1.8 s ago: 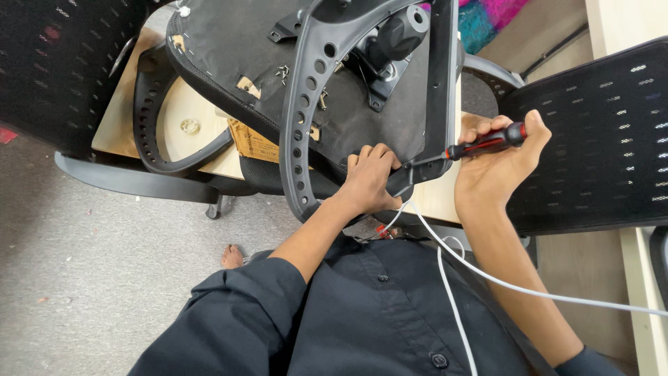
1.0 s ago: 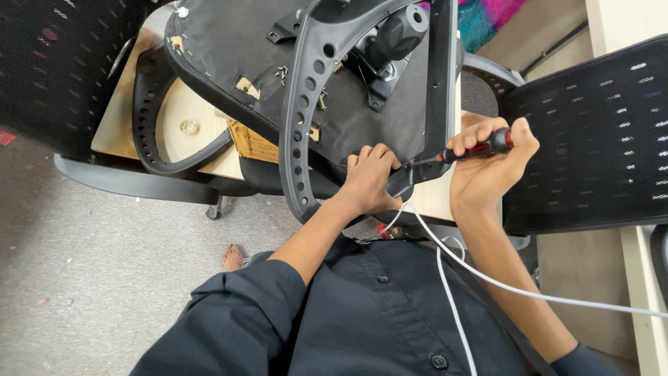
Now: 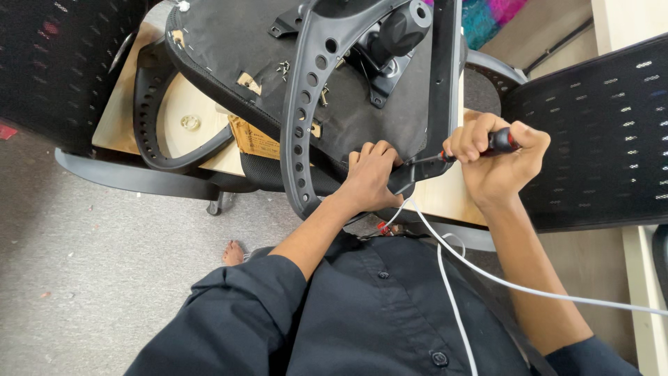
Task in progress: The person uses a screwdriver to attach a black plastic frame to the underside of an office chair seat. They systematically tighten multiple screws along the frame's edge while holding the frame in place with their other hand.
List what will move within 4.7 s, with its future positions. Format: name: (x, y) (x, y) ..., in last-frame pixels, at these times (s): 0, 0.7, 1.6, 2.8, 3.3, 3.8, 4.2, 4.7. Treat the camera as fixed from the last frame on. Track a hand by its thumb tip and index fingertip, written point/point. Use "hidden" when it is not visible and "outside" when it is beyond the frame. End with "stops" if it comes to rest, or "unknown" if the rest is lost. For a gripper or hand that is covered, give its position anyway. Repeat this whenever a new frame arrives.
right hand: (525, 122)/(487, 151) (531, 112)/(486, 138) (556, 124)/(507, 132) (538, 125)/(494, 143) (540, 122)/(501, 148) (543, 105)/(502, 124) (501, 118)/(517, 111) (512, 134)/(521, 106)

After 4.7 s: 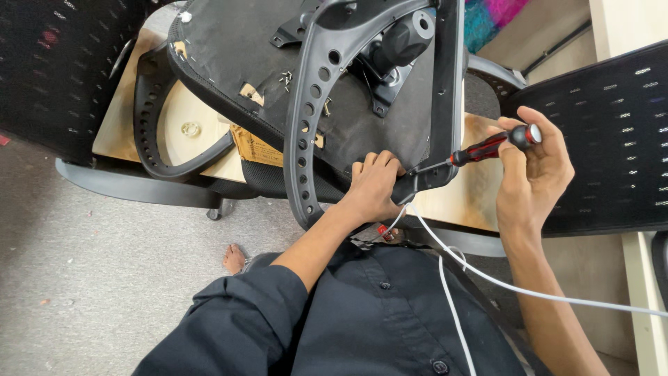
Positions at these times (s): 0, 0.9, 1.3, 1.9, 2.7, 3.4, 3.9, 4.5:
left hand: (405, 212)/(400, 173) (400, 208)/(399, 171) (399, 208)/(399, 170) (398, 208)/(397, 170) (398, 207)/(398, 168) (398, 206)/(396, 169) (408, 200)/(396, 168) (416, 174)/(415, 168)
right hand: (510, 143)/(517, 114) (507, 146)/(519, 117) (499, 136)/(514, 127) (507, 135)/(521, 112) (505, 139)/(525, 106) (508, 149)/(528, 105) (484, 145)/(518, 109) (494, 148)/(521, 115)

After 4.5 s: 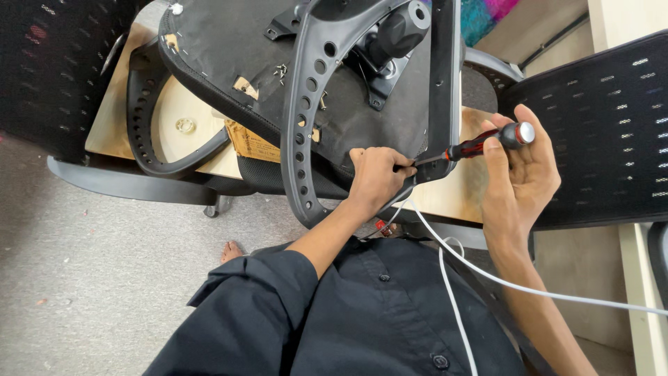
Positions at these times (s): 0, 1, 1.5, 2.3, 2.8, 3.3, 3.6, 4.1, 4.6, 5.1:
red and black screwdriver: (474, 147) (486, 143) (489, 145) (485, 144) (482, 147) (477, 147) (473, 147) (472, 148) (453, 158) (421, 169)
small metal screw: (410, 167) hidden hidden hidden hidden hidden (278, 81) (280, 79) hidden hidden
left hand: (413, 169)/(412, 163) (414, 169)/(408, 161) (412, 169)/(407, 162) (407, 181)/(407, 161) (371, 135)/(357, 142) (314, 84)/(311, 80) (273, 81)/(272, 73) (274, 81)/(269, 71) (294, 136)/(296, 139) (310, 171)/(319, 178)
right hand: (491, 142)/(519, 109) (508, 137)/(536, 116) (509, 139)/(538, 117) (505, 139)/(533, 117) (502, 139)/(529, 116) (492, 142)/(521, 115) (488, 142)/(516, 113) (482, 145)/(513, 114) (471, 146)/(500, 116) (439, 158)/(466, 128)

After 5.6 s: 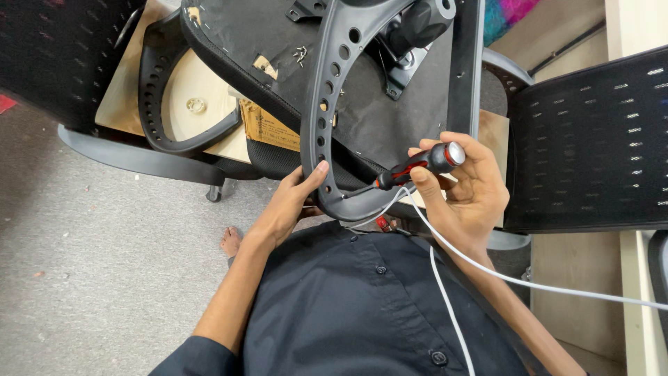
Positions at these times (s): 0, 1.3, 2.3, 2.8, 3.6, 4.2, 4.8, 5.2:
red and black screwdriver: (401, 173) (405, 184) (395, 179) (398, 188) (395, 185) (394, 187) (403, 174) (388, 192)
left hand: (323, 163)/(330, 176) (327, 165)/(331, 171) (336, 174)/(330, 175) stops
right hand: (416, 170)/(445, 137) (445, 192)/(438, 171) (430, 145)/(418, 170) (438, 167)/(436, 201) (427, 162)/(423, 188) (414, 173)/(416, 191) (462, 126)/(443, 147) (394, 175)/(408, 210)

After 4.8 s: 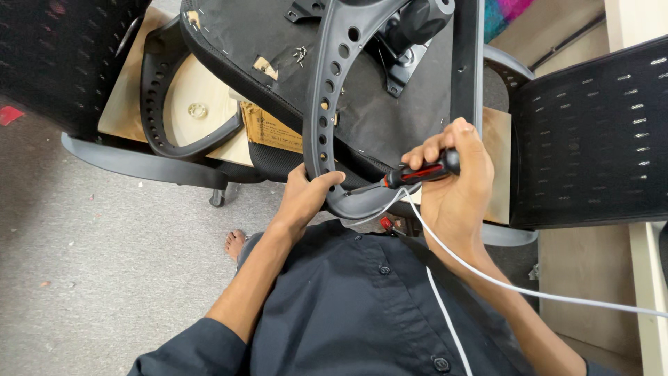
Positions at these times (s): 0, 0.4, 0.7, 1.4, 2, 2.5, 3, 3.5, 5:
red and black screwdriver: (409, 174) (394, 192) (393, 180) (383, 190) (380, 188) (394, 175) stops
right hand: (468, 125)/(448, 146) (401, 175)/(415, 210) (404, 144)/(393, 164) (369, 207)/(377, 177) (377, 206)/(380, 169) (408, 186)/(409, 148) (405, 190)/(416, 145) (418, 190)/(420, 144) (411, 193)/(417, 137)

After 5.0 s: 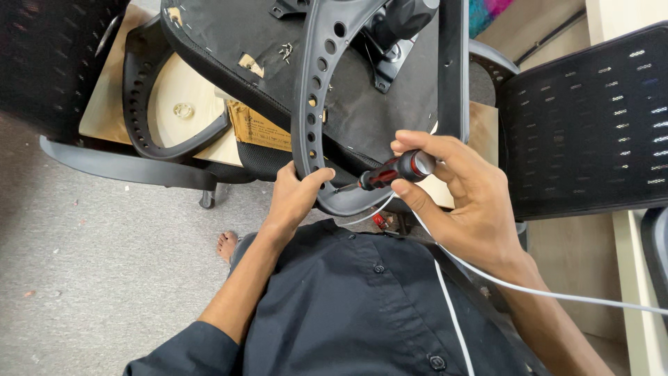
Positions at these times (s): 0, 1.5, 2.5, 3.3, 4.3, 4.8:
right hand: (398, 189)/(403, 132) (404, 177)/(413, 133) (414, 170)/(420, 120) (413, 170)/(415, 121) (396, 185)/(410, 138) (414, 179)/(421, 131)

